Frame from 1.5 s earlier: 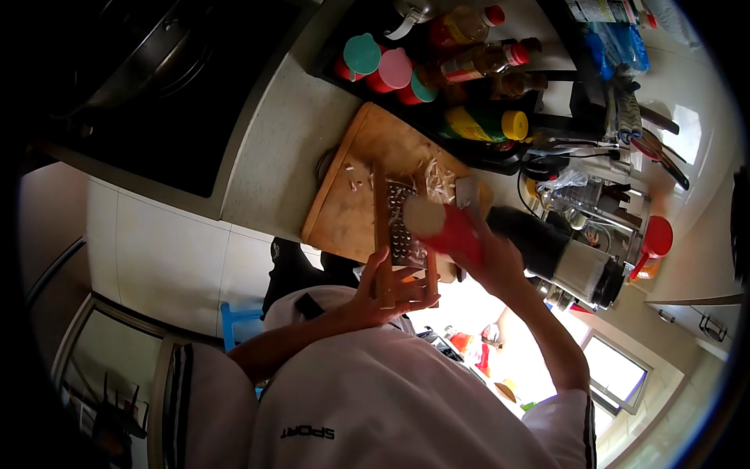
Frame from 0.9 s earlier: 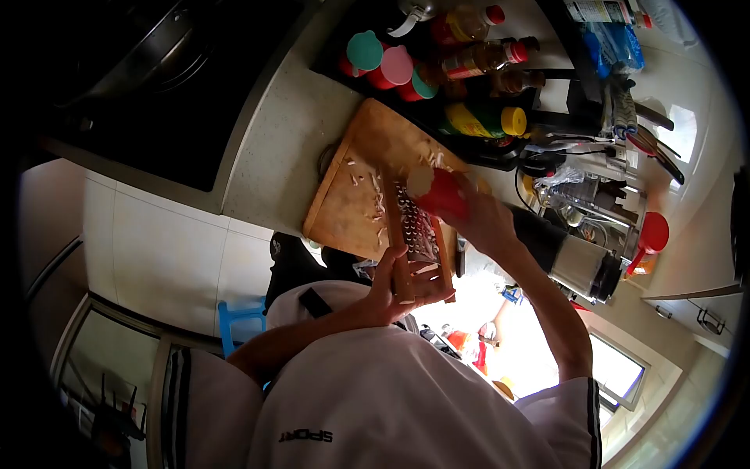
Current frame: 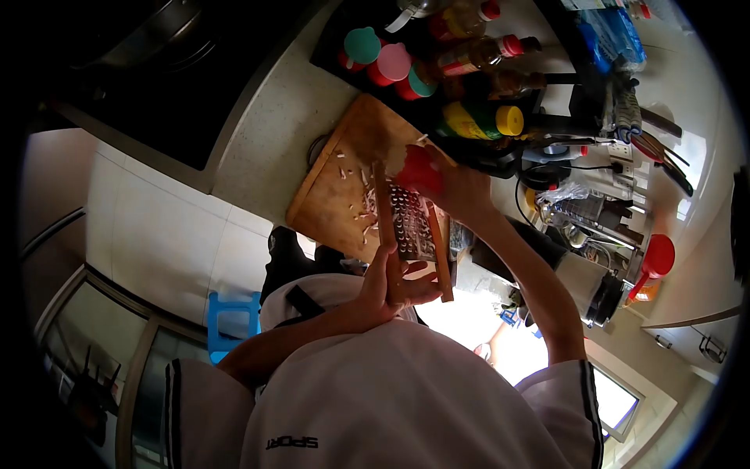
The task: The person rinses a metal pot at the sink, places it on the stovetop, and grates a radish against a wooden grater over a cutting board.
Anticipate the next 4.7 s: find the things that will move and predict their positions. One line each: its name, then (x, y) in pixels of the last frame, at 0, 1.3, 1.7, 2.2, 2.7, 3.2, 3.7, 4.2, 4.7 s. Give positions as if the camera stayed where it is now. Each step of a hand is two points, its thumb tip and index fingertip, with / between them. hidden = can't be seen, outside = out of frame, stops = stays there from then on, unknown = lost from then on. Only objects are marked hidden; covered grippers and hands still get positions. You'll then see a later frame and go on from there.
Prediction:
red radish with white flesh: (417, 169) (423, 175) (441, 193) (416, 174) (429, 186) (439, 227) (449, 249) (450, 248) (450, 227)
left hand: (394, 241)/(417, 259) (396, 248)/(396, 277) (398, 251)/(396, 281) (400, 252)/(399, 275) (402, 255)/(399, 281) (397, 250)/(397, 282) (397, 250)/(395, 283) (397, 252)/(397, 278) (394, 248)/(393, 282)
right hand: (419, 190)/(431, 150) (425, 200)/(442, 159) (452, 220)/(456, 176) (422, 194)/(432, 153) (434, 206)/(438, 167) (445, 245)/(444, 197) (463, 276)/(457, 231) (459, 276)/(455, 226) (456, 250)/(453, 201)

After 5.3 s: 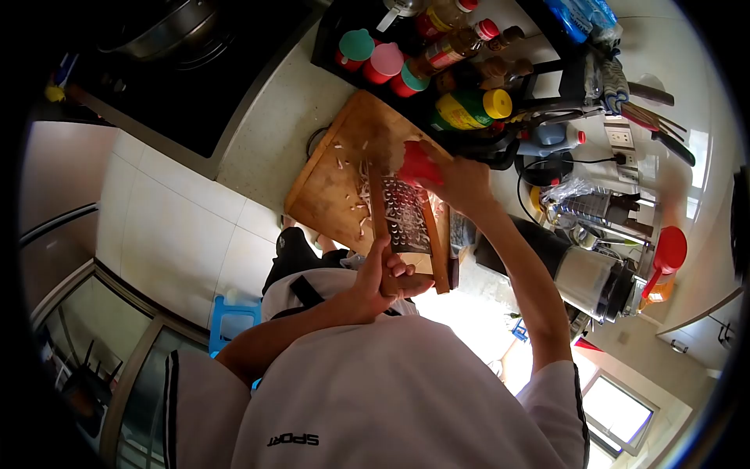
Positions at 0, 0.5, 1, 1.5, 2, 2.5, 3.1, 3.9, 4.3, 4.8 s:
wooden-framed metal grater: (404, 220) (401, 225) (402, 221) (398, 222) (403, 220) (402, 223) (405, 224) (401, 221) (417, 235) (418, 241)
red radish with white flesh: (416, 163) (426, 216) (422, 167) (427, 213) (414, 167) (409, 181) (418, 171) (413, 175) (430, 169) (461, 161)
left hand: (385, 234)/(385, 266) (386, 236)/(387, 265) (387, 234)/(384, 264) (388, 232)/(386, 262) (386, 233)/(384, 263) (389, 237)/(384, 267) (387, 237)/(387, 262) (387, 235)/(382, 267) (398, 239)/(387, 270) (384, 246)/(369, 282)
right hand: (422, 184)/(427, 145) (433, 241)/(427, 191) (433, 195)/(425, 150) (437, 237)/(429, 188) (425, 188)/(421, 143) (412, 202)/(408, 155) (419, 195)/(428, 152) (419, 194)/(416, 152) (437, 182)/(449, 156) (458, 175)/(489, 157)

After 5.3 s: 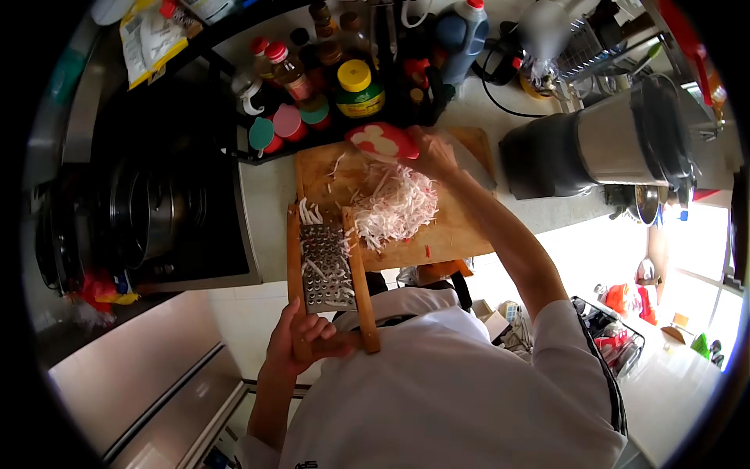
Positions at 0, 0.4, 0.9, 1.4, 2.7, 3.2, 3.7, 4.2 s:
wooden-framed metal grater: (328, 272) (327, 280) (350, 246) (347, 250) (351, 231) stops
red radish with white flesh: (382, 142) (373, 154) (440, 157) (440, 163) (340, 189) (347, 182) (339, 182) (336, 191)
left hand: (292, 298)/(297, 331) (295, 298)/(296, 330) (322, 262)/(318, 295) (325, 274)/(322, 308) (343, 250)/(360, 267) stops
right hand: (396, 163)/(411, 132) (382, 173)/(390, 134) (440, 164)/(443, 149) (461, 170)/(440, 157) (349, 201)/(331, 173) (355, 193)/(341, 167) (349, 196)/(334, 169) (348, 200)/(327, 177)

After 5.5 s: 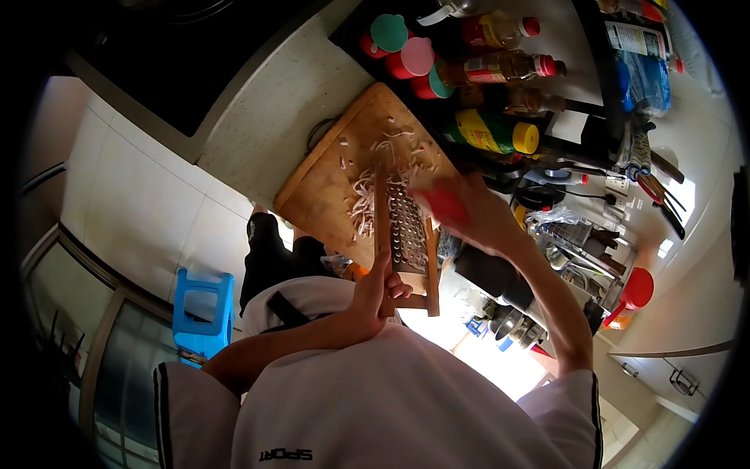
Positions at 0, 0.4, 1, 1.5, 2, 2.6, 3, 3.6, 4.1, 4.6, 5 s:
red radish with white flesh: (441, 200) (411, 162) (415, 167) (413, 170) (417, 205) (442, 257) (416, 177) (433, 181) (417, 168) (446, 235) (446, 250)
left hand: (388, 245)/(389, 267) (387, 245)/(386, 275) (388, 245)/(387, 269) (390, 248)/(388, 269) (387, 248)/(386, 272) (388, 246)/(385, 269) (389, 246)/(387, 272) (383, 252)/(380, 284) (385, 251)/(386, 275) (385, 250)/(385, 281) (385, 247)/(384, 281)
right hand: (443, 220)/(444, 182) (416, 182)/(415, 150) (418, 186)/(419, 155) (412, 190)/(415, 159) (415, 228)/(419, 196) (450, 281)/(441, 244) (416, 194)/(418, 163) (439, 186)/(443, 170) (410, 168)/(426, 156) (445, 264)/(462, 210) (437, 277)/(460, 219)

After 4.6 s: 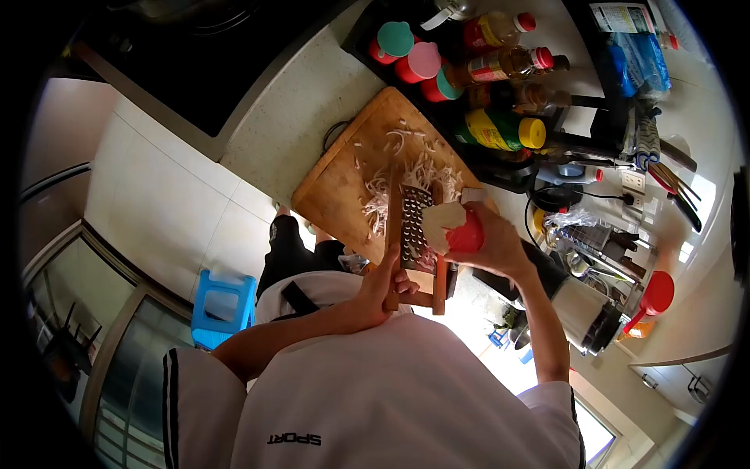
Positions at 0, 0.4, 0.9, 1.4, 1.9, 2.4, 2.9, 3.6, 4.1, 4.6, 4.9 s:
red radish with white flesh: (454, 229) (453, 243) (438, 180) (432, 181) (427, 184) (431, 198) (433, 184) (428, 168) (516, 237) (528, 372) (503, 298)
right hand: (452, 258)/(470, 205) (444, 271)/(466, 213) (434, 199)/(444, 157) (427, 200)/(439, 157) (423, 202)/(433, 158) (428, 219)/(437, 174) (436, 207)/(443, 160) (428, 183)/(433, 147) (548, 266)/(513, 199) (553, 405)/(533, 339) (535, 333)/(495, 251)

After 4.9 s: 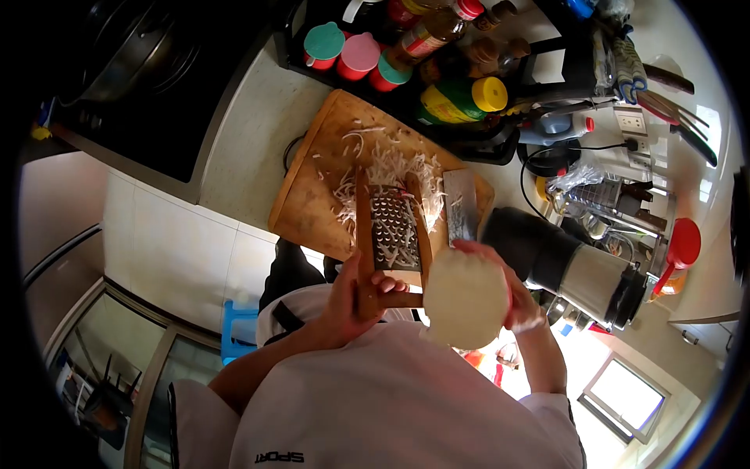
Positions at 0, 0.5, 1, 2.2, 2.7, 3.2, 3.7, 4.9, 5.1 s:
wooden-framed metal grater: (394, 234) (384, 237) (372, 228) (376, 231) (382, 230) (384, 228) (384, 228) (388, 233) (388, 234)
red radish with white flesh: (466, 297) (429, 258) (406, 257) (399, 181) (387, 175) (395, 176) (389, 174) (403, 182) (413, 188)
left hand: (356, 250)/(369, 284) (356, 248)/(367, 286) (355, 246)/(363, 278) (354, 247)/(369, 271) (361, 247)/(378, 267) (359, 244)/(377, 262) (354, 244)/(368, 277) (360, 252)/(374, 283) (358, 251)/(372, 277)
right hand: (508, 337)/(457, 241) (429, 281)/(426, 228) (408, 287)/(398, 236) (402, 201)/(390, 163) (390, 195)/(379, 157) (389, 188)/(385, 156) (385, 192)/(379, 158) (393, 195)/(391, 159) (428, 177)/(417, 164)

